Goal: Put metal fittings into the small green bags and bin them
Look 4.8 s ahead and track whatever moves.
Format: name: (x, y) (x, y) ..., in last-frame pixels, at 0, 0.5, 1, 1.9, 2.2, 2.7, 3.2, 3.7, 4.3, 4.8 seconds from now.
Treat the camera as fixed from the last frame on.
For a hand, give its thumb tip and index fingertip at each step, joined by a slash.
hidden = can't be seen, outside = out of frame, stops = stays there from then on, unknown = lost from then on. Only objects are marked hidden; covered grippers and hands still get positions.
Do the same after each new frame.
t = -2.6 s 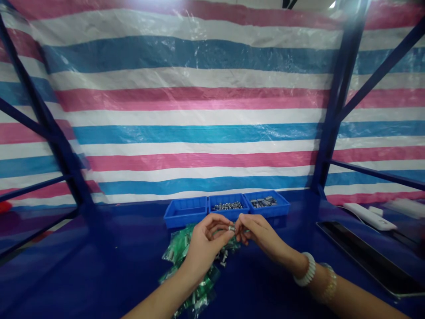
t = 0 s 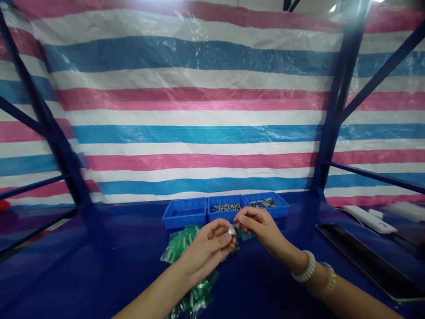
small silver metal fitting: (232, 231) (232, 228) (231, 201) hidden hidden hidden hidden hidden hidden hidden
small silver metal fitting: hidden hidden hidden (223, 258) (229, 234) (233, 229) (232, 230) (235, 232) (232, 232) (232, 196)
left hand: (234, 236)/(230, 229) (234, 231)/(231, 230) (219, 220)/(208, 205) (211, 220)/(204, 211) (219, 221)/(214, 217) (230, 222)/(231, 232) (233, 226)/(234, 234) (236, 232)/(231, 231) (235, 234)/(226, 228) (210, 211)/(211, 217)
right hand: (238, 217)/(236, 224) (235, 218)/(236, 233) (230, 206)/(231, 201) (227, 265)/(224, 260) (232, 239)/(229, 235) (231, 235)/(235, 228) (233, 235)/(235, 230) (238, 237)/(232, 227) (235, 237)/(231, 232) (239, 196)/(241, 189)

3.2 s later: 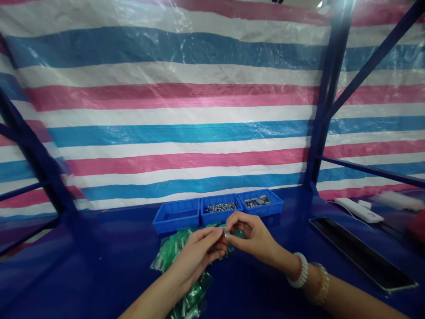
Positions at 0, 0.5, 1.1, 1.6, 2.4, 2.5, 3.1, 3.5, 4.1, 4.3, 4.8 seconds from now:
small silver metal fitting: (225, 233) (228, 235) (224, 235) (225, 197) hidden hidden hidden hidden hidden hidden hidden
small silver metal fitting: hidden hidden hidden hidden (220, 257) (219, 256) (224, 230) (222, 228) (226, 236) (225, 229) hidden
left hand: (225, 229)/(228, 237) (229, 234)/(224, 233) (228, 237)/(219, 231) (201, 214)/(203, 220) (200, 217)/(199, 222) (201, 218)/(200, 221) (221, 231)/(219, 227) (222, 233)/(221, 223) (230, 239)/(225, 231) (225, 234)/(224, 228) (219, 200)/(218, 190)
right hand: (226, 238)/(227, 233) (231, 239)/(225, 230) (228, 239)/(223, 235) (232, 197)/(234, 189) (222, 259)/(222, 255) (220, 262)/(220, 256) (224, 237)/(223, 228) (227, 223)/(226, 233) (225, 225)/(230, 247) (232, 217)/(230, 238) (235, 208)/(234, 222)

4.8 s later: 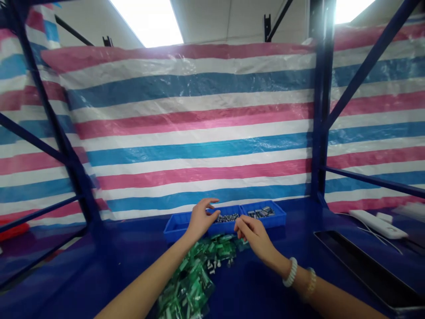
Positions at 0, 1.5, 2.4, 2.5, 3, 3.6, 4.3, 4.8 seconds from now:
small silver metal fitting: hidden (223, 245) (224, 246) (223, 245) (223, 246) (223, 247) (247, 194) hidden
left hand: (221, 211)/(220, 202) (218, 241)/(221, 239) (228, 251)/(224, 245) (228, 252)/(222, 246) (225, 251)/(223, 242) (223, 249)/(221, 244) (217, 244)/(215, 232) (213, 240)/(209, 230)
right hand: (235, 219)/(235, 232) (225, 251)/(225, 250) (230, 249)/(220, 235) (228, 246)/(223, 233) (223, 247)/(224, 250) (223, 257)/(225, 247) (247, 195)/(249, 193) (241, 210)/(237, 197)

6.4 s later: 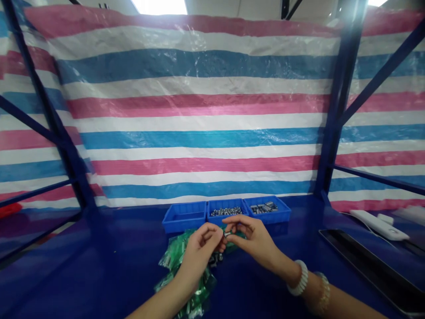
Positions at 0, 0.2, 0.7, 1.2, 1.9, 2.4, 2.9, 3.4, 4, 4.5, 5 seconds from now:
small silver metal fitting: (227, 234) (228, 237) (226, 236) (225, 237) (232, 203) hidden hidden hidden hidden hidden hidden
small silver metal fitting: hidden hidden hidden hidden hidden (219, 257) (225, 234) (225, 235) (224, 231) (226, 238) (218, 209)
left hand: (224, 229)/(224, 236) (226, 233)/(224, 237) (227, 239)/(222, 232) (223, 241)/(222, 232) (212, 229)/(209, 224) (208, 228)/(205, 222) (209, 227)/(206, 222) (223, 233)/(220, 234) (225, 236)/(222, 230) (228, 241)/(228, 239) (219, 210)/(217, 207)
right hand: (226, 239)/(222, 224) (226, 241)/(221, 227) (231, 221)/(231, 245) (224, 244)/(228, 239) (231, 207)/(233, 208) (223, 261)/(219, 255) (225, 237)/(226, 236) (225, 242)/(226, 235) (225, 232)/(224, 236) (226, 231)/(225, 247) (236, 211)/(233, 223)

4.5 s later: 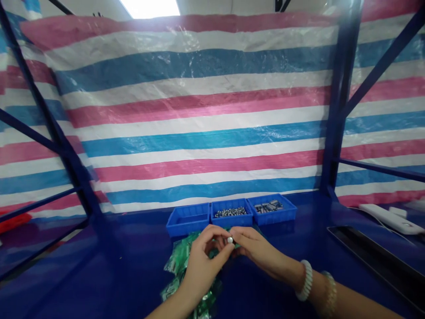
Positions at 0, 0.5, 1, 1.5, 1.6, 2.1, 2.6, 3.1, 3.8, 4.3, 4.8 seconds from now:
small silver metal fitting: (230, 240) (221, 210) hidden hidden hidden hidden hidden hidden hidden hidden hidden
small silver metal fitting: hidden hidden hidden hidden hidden (233, 234) (228, 232) (229, 234) (232, 227) (233, 226) (220, 206)
left hand: (232, 243)/(232, 240) (221, 211)/(219, 208) (221, 209)/(222, 199) (230, 265)/(229, 253) (232, 261)/(230, 249) (231, 239)/(235, 236) (227, 233)/(228, 225) (227, 234)/(232, 227) (227, 230)/(226, 225) (229, 231)/(235, 224) (219, 208)/(221, 205)
right hand: (229, 233)/(229, 249) (239, 211)/(237, 223) (239, 213)/(237, 224) (236, 240)/(235, 244) (237, 238)/(237, 244) (234, 223)/(235, 230) (230, 230)/(233, 236) (229, 232)/(231, 236) (231, 234)/(231, 228) (235, 222)/(232, 234) (243, 209)/(240, 217)

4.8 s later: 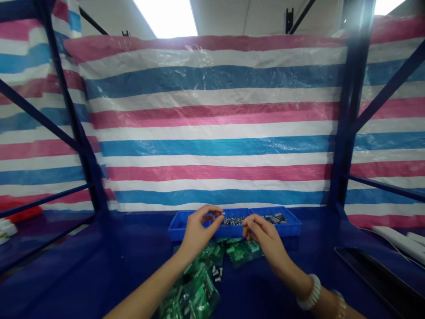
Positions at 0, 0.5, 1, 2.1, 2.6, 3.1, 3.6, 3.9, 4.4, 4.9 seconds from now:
left hand: (222, 216)/(225, 213) (223, 228)/(225, 224) (214, 233)/(224, 234) (230, 259)/(227, 254) (229, 256)/(230, 250) (230, 243)/(231, 243) (234, 244)/(232, 238) (235, 243)/(234, 240) (232, 239)/(231, 234) (233, 246)/(236, 241)
right hand: (246, 219)/(243, 227) (250, 215)/(249, 235) (242, 251)/(236, 254) (243, 244)/(237, 248) (245, 237)/(238, 237) (231, 244)/(232, 251) (235, 246)/(237, 243) (235, 246)/(235, 246) (234, 235)/(235, 247) (234, 239)/(240, 259)

